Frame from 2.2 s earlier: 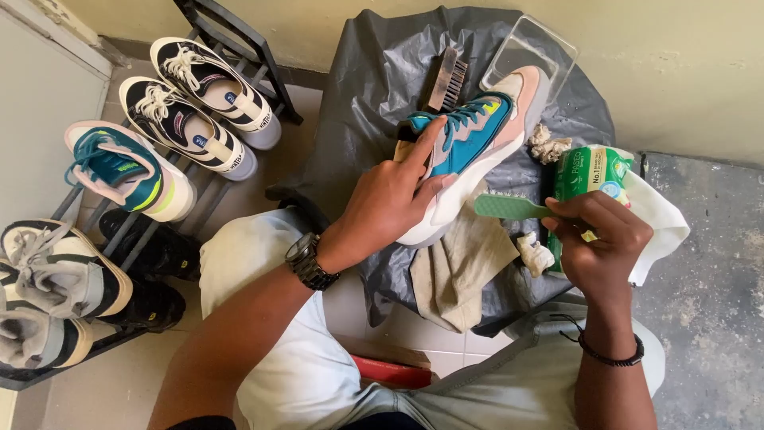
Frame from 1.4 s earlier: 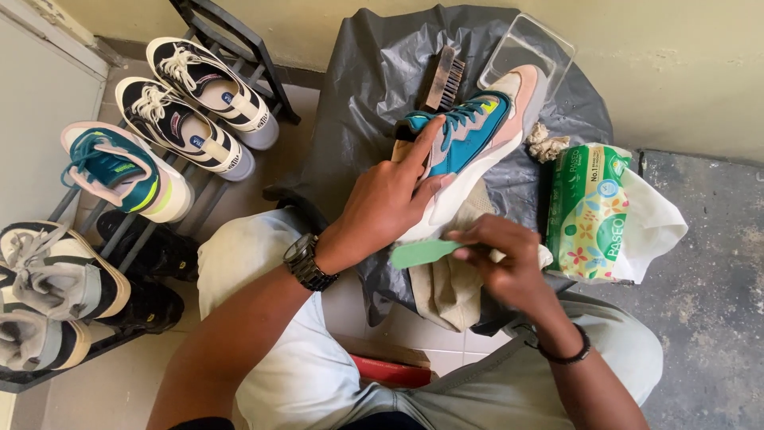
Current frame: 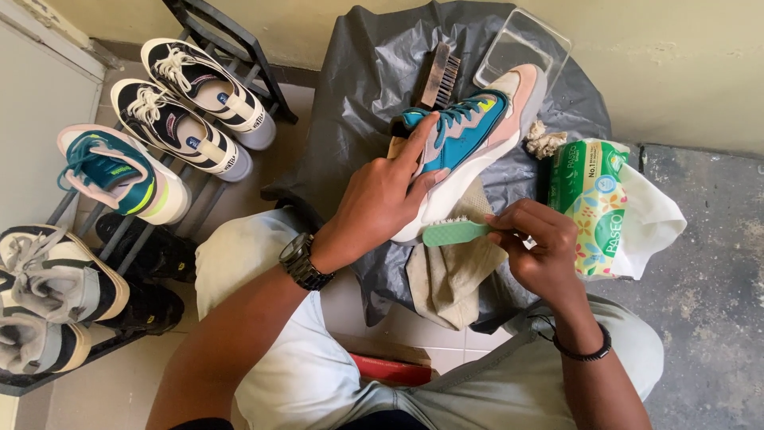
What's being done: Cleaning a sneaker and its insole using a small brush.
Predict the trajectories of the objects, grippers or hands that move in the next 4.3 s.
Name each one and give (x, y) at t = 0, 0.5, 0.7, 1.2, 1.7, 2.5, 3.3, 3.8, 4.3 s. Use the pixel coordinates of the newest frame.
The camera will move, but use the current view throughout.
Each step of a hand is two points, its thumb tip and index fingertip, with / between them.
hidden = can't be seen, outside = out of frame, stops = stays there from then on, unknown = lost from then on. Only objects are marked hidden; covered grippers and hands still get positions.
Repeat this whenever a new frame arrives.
small green brush: (463, 232) (461, 232) (423, 253) (424, 250) (416, 254) (468, 231) (479, 227) (451, 239) (528, 191)
left hand: (438, 176)/(436, 113) (439, 175)/(438, 111) (443, 177)/(440, 114) (442, 175)/(440, 112) (447, 180)/(448, 115) (440, 176)/(437, 113) (440, 177)/(438, 115) (437, 175)/(435, 112) (415, 202)/(406, 167)
right hand: (480, 227)/(489, 227) (478, 229)/(488, 233) (439, 246)/(449, 251) (479, 293)/(454, 249) (454, 305)/(445, 261) (489, 224)/(501, 230) (504, 218)/(512, 226) (490, 264)/(483, 234) (562, 198)/(567, 201)

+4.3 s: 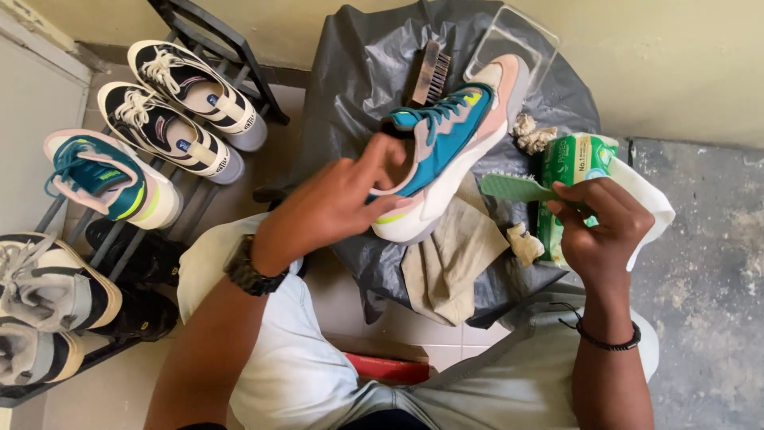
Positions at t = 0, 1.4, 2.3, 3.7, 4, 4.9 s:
teal, pink and white sneaker: (454, 146) (450, 219) (535, 255) (485, 261) (468, 267) (461, 262)
small green brush: (521, 189) (574, 177) (570, 322) (533, 339) (575, 291) (572, 287)
left hand: (409, 203)/(399, 168) (412, 231)/(440, 178) (540, 234)/(524, 237) (478, 226)/(446, 242) (481, 221)/(445, 235) (463, 212)/(441, 228)
right hand: (554, 195)/(559, 197) (586, 200)/(592, 191) (593, 320)/(610, 303) (575, 339)/(584, 321) (603, 299)/(619, 287) (600, 291)/(623, 288)

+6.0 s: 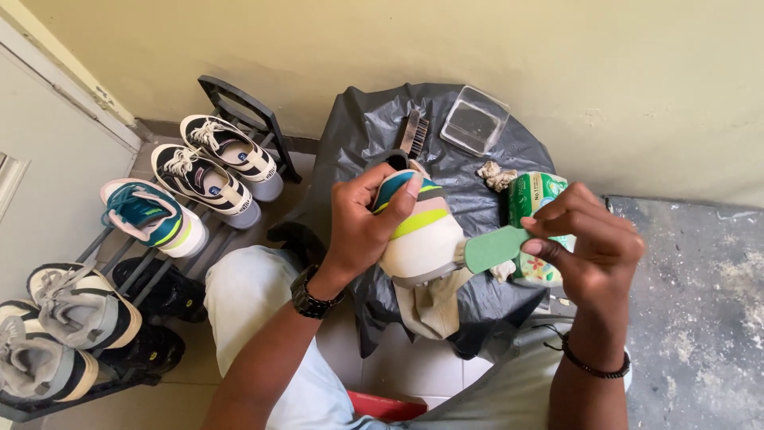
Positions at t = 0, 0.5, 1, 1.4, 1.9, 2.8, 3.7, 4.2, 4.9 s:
teal, pink and white sneaker: (417, 222) (407, 222) (393, 212) (398, 211) (410, 212) (416, 218) (412, 227) (414, 234) (411, 228)
small green brush: (499, 246) (480, 243) (496, 208) (464, 241) (460, 249) (487, 250) (462, 246) (485, 242) (483, 264)
left hand: (416, 186)/(406, 205) (392, 178)/(396, 196) (376, 167)/(385, 186) (388, 162)/(394, 184) (401, 168)/(405, 182) (423, 182)/(399, 207) (405, 173)/(406, 213) (425, 210)/(422, 215) (414, 194)/(416, 207)
right hand: (515, 243)/(529, 235) (493, 240)/(501, 236) (504, 216)/(500, 209) (476, 243)/(475, 221) (496, 241)/(470, 239) (493, 272)/(499, 232) (467, 262)/(462, 228) (492, 262)/(496, 223) (494, 280)/(497, 246)

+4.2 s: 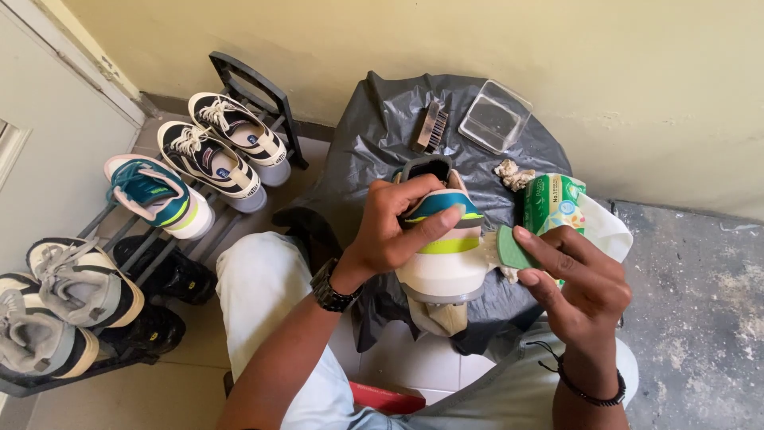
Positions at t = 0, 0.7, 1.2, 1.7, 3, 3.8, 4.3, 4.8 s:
teal, pink and white sneaker: (442, 236) (439, 230) (440, 231) (411, 219) (368, 195) (356, 196) (363, 202) (360, 206)
small green brush: (512, 248) (509, 271) (479, 290) (472, 259) (427, 225) (423, 207) (423, 212) (409, 236)
left hand: (457, 213)/(450, 217) (447, 196)/(444, 208) (450, 196)/(445, 209) (412, 176)/(411, 199) (332, 142)/(341, 167) (323, 152)/(334, 175) (332, 158)/(341, 179) (331, 165)/(334, 191)
right hand: (519, 270)/(525, 230) (520, 289)/(525, 254) (488, 303)/(488, 273) (478, 273)/(472, 249) (431, 249)/(435, 222) (426, 228)/(437, 208) (425, 234)/(435, 216) (411, 269)/(426, 232)

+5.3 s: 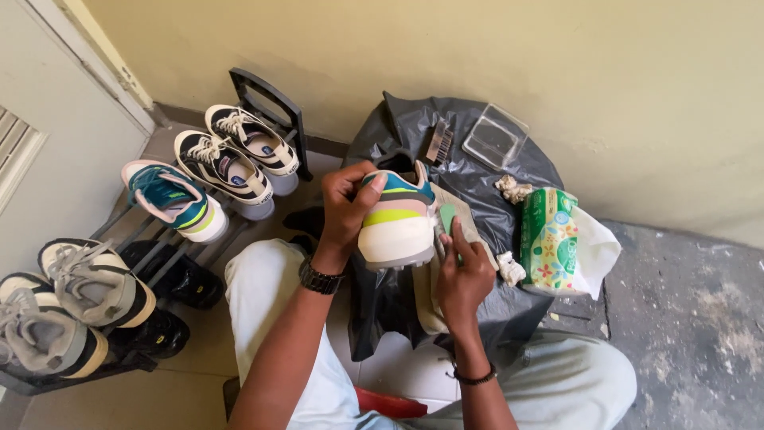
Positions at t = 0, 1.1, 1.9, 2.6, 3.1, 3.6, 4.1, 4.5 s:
teal, pink and white sneaker: (396, 215) (399, 218) (462, 243) (461, 244) (472, 240) (454, 233) stops
small green brush: (446, 219) (447, 219) (517, 251) (516, 263) (512, 259) (460, 253) (440, 256) (451, 259)
left hand: (381, 175)/(384, 194) (386, 179)/(389, 198) (493, 222)/(468, 227) (536, 221)/(512, 221) (464, 284)/(474, 223) (435, 280)/(447, 219) (428, 274)/(445, 217) (433, 271)/(445, 219)
right hand: (448, 238)/(459, 222) (449, 242)/(457, 225) (515, 275)/(531, 249) (512, 287)/(531, 267) (503, 283)/(521, 264) (461, 278)/(465, 257) (438, 279)/(451, 256) (452, 289)/(456, 262)

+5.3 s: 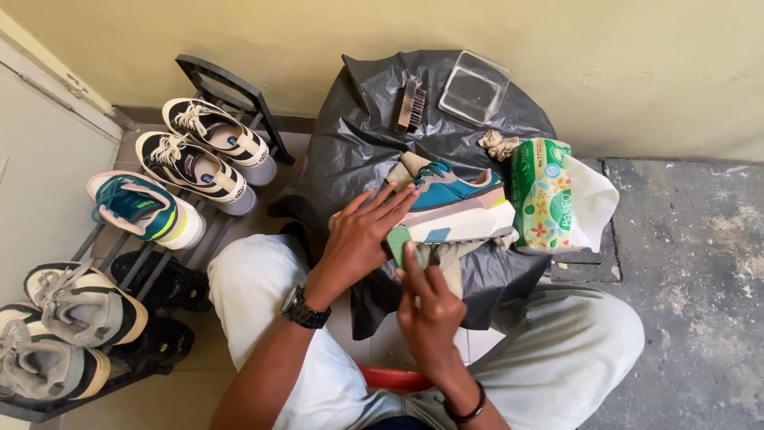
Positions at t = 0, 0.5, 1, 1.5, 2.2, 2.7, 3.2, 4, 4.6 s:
small green brush: (400, 245) (428, 245) (511, 224) (509, 219) (512, 216) (452, 228) (543, 232) (514, 200) (509, 199)
left hand: (376, 236)/(418, 193) (410, 252)/(418, 193) (416, 251)/(420, 191) (416, 253)/(421, 193) (406, 255)/(407, 193) (405, 253)/(407, 191) (411, 257)/(403, 194) (412, 258)/(410, 198) (387, 248)/(326, 211)
right hand: (409, 272)/(411, 249) (434, 274)/(438, 251) (508, 252)/(513, 229) (507, 243)/(513, 223) (507, 243)/(516, 222) (459, 257)/(455, 233) (534, 256)/(558, 228) (528, 199)/(524, 191) (508, 209)/(499, 208)

